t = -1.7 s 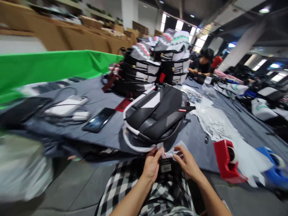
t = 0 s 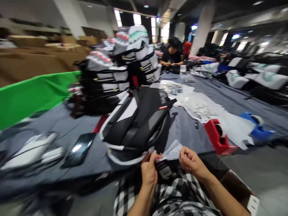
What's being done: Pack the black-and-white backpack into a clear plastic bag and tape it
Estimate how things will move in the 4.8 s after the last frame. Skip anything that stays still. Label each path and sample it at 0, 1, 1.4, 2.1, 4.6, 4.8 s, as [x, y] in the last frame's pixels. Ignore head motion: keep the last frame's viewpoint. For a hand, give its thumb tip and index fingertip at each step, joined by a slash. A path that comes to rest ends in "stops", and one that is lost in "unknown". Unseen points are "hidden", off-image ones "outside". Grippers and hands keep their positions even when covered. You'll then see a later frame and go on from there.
black-and-white backpack: [139, 121] [139, 121] [139, 121] [139, 121] [155, 126] [153, 125]
piece of clear tape: [180, 156] [154, 151] [154, 151] [153, 152] hidden hidden
left hand: [156, 152]/[155, 156] [154, 153]/[156, 151] [154, 153]/[155, 151] [151, 151]/[153, 151] [139, 100]/[133, 97] [120, 91]/[118, 96]
right hand: [180, 157]/[183, 161] [155, 148]/[156, 150] [156, 148]/[157, 149] [157, 151]/[154, 152] [161, 141]/[161, 143] [149, 117]/[143, 116]

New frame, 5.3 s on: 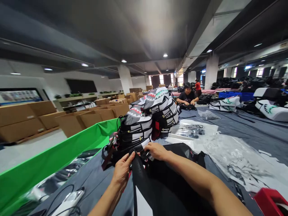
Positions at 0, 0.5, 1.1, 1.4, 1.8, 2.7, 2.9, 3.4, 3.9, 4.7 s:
black-and-white backpack: [173, 189] [177, 193] [180, 188] [173, 180] [172, 161] [176, 189] [172, 191] [172, 185] [174, 193] [171, 189]
left hand: [136, 152]/[137, 153] [163, 149]/[159, 152] [191, 158]/[193, 154] [194, 160]/[196, 163] [201, 161]/[205, 148] [204, 187]/[201, 188] unknown

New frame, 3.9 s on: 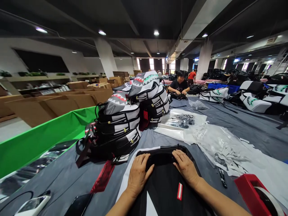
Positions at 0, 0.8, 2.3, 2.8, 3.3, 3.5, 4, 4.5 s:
black-and-white backpack: [163, 186] [160, 180] [157, 162] [162, 190] [165, 188] [164, 189] [167, 209] [166, 196]
left hand: [151, 165]/[151, 156] [172, 162]/[167, 152] [161, 147]/[162, 141] outside [166, 189]/[166, 173] [165, 188]/[165, 171] outside/[168, 185] [170, 180]/[167, 161]
right hand: [177, 163]/[171, 154] [168, 149]/[168, 146] [150, 167]/[149, 162] [158, 163]/[156, 162] outside outside outside [166, 165]/[165, 154]

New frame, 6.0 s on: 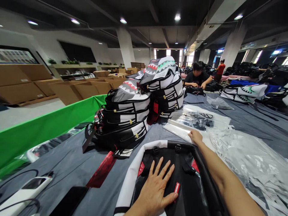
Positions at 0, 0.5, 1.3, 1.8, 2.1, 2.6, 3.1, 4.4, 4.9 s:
black-and-white backpack: [169, 191] [170, 189] [168, 189] [168, 191] [168, 190] [167, 192] [172, 195] [167, 193] outside
large clear plastic bag: [194, 122] [194, 122] [194, 122] [194, 122] [195, 123] [196, 123] [193, 122] [186, 130] [176, 212]
left hand: [176, 196]/[175, 165] [176, 195]/[175, 165] [176, 196]/[175, 165] [177, 195]/[175, 165] [176, 195]/[175, 165] [177, 193]/[176, 165] [156, 119]/[159, 116] unknown
right hand: [189, 133]/[190, 136] [190, 131]/[191, 135] [190, 128]/[193, 131] [191, 123]/[193, 128] [201, 115]/[199, 120] [194, 98]/[195, 105] [195, 135]/[192, 130] [199, 163]/[195, 160] outside

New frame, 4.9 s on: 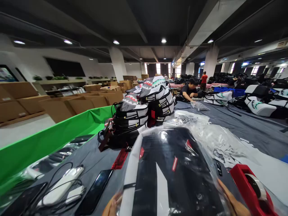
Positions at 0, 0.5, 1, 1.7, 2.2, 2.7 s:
black-and-white backpack: [169, 177] [169, 175] [170, 173] [170, 149] stops
large clear plastic bag: [171, 168] [172, 173] [174, 179] [167, 163] stops
black hang tags with clear sleeve: hidden hidden hidden [198, 208] [208, 215] [210, 214]

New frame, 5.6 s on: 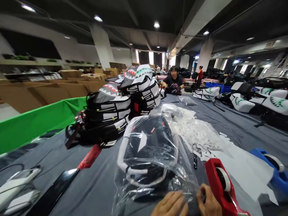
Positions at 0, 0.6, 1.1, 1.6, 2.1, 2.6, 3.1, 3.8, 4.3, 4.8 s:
black-and-white backpack: [148, 147] [148, 147] [148, 147] [148, 147] [148, 147] [148, 147] [148, 147] [148, 147] [147, 153] [148, 152]
large clear plastic bag: [151, 162] [148, 165] [144, 173] [147, 176] [153, 171] [154, 171] [149, 166] [150, 163] [149, 164] [150, 162]
left hand: [180, 203]/[184, 200] outside unknown
right hand: [200, 195]/[199, 191] [201, 201]/outside outside outside/[202, 200] [198, 191]/[202, 198] [201, 208]/[206, 204] [202, 192]/[203, 195] [195, 181]/[196, 185] [196, 182]/[196, 185] [196, 180]/[196, 183]

